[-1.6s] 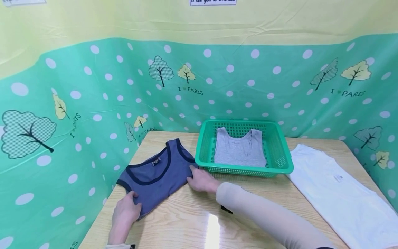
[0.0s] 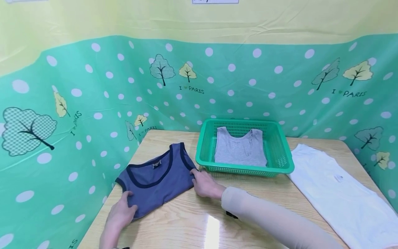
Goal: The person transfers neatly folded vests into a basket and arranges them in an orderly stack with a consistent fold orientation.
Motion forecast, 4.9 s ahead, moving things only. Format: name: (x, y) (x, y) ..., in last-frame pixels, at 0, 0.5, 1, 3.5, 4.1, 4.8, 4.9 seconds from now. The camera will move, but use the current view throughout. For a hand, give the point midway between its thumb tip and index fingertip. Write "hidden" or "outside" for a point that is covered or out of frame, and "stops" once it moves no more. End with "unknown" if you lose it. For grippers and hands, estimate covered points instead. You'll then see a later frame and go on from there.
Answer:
folded navy blue vest: (159, 183) (159, 186) (161, 187) (166, 200) stops
left hand: (129, 201) (127, 205) (119, 196) (123, 205) (127, 207) (123, 200) unknown
right hand: (189, 178) (193, 183) (192, 182) (195, 186) (194, 185) (191, 184) (190, 185)

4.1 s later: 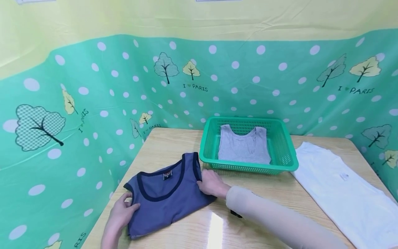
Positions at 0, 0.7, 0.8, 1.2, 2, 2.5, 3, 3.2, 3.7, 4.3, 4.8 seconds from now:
folded navy blue vest: (170, 199) (171, 199) (171, 199) (171, 201) (172, 204) (172, 204) (169, 206) (167, 206) (159, 207) (155, 202) (159, 194)
right hand: (198, 182) (195, 181) (194, 182) (194, 183) (197, 186) (196, 186) (192, 186) (189, 187) (184, 189) (180, 183) (186, 177)

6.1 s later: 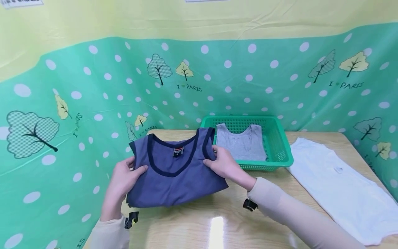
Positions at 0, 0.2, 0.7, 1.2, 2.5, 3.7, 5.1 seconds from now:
folded navy blue vest: (176, 171) (180, 167) (189, 161) (198, 154) (222, 140) (238, 135) (240, 139)
left hand: (142, 164) (146, 159) (156, 153) (165, 147) (189, 130) (207, 126) (209, 133)
right hand: (203, 155) (207, 153) (216, 148) (225, 143) (249, 134) (265, 127) (263, 135)

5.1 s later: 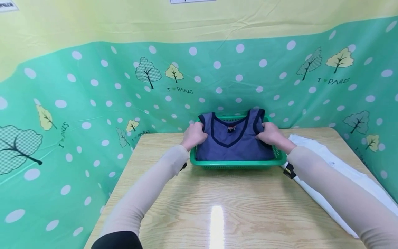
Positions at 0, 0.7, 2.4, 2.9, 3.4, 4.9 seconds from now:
left hand: (202, 135) (201, 139) (219, 153) (223, 160) (224, 160) (218, 146)

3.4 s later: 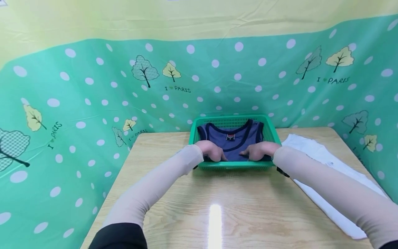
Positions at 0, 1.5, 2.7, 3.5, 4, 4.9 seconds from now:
left hand: (222, 160) (216, 146) (210, 146) (204, 151) unknown
right hand: (242, 156) (238, 151) (241, 146) (246, 156) (246, 154) (253, 154)

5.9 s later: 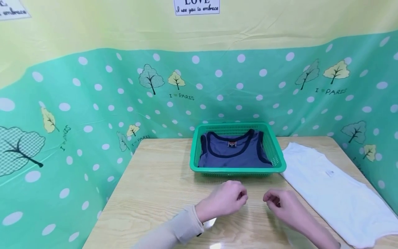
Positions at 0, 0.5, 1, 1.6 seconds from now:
left hand: (245, 200) (252, 206) (258, 208) (272, 213)
right hand: (265, 205) (265, 211) (271, 214) (296, 217)

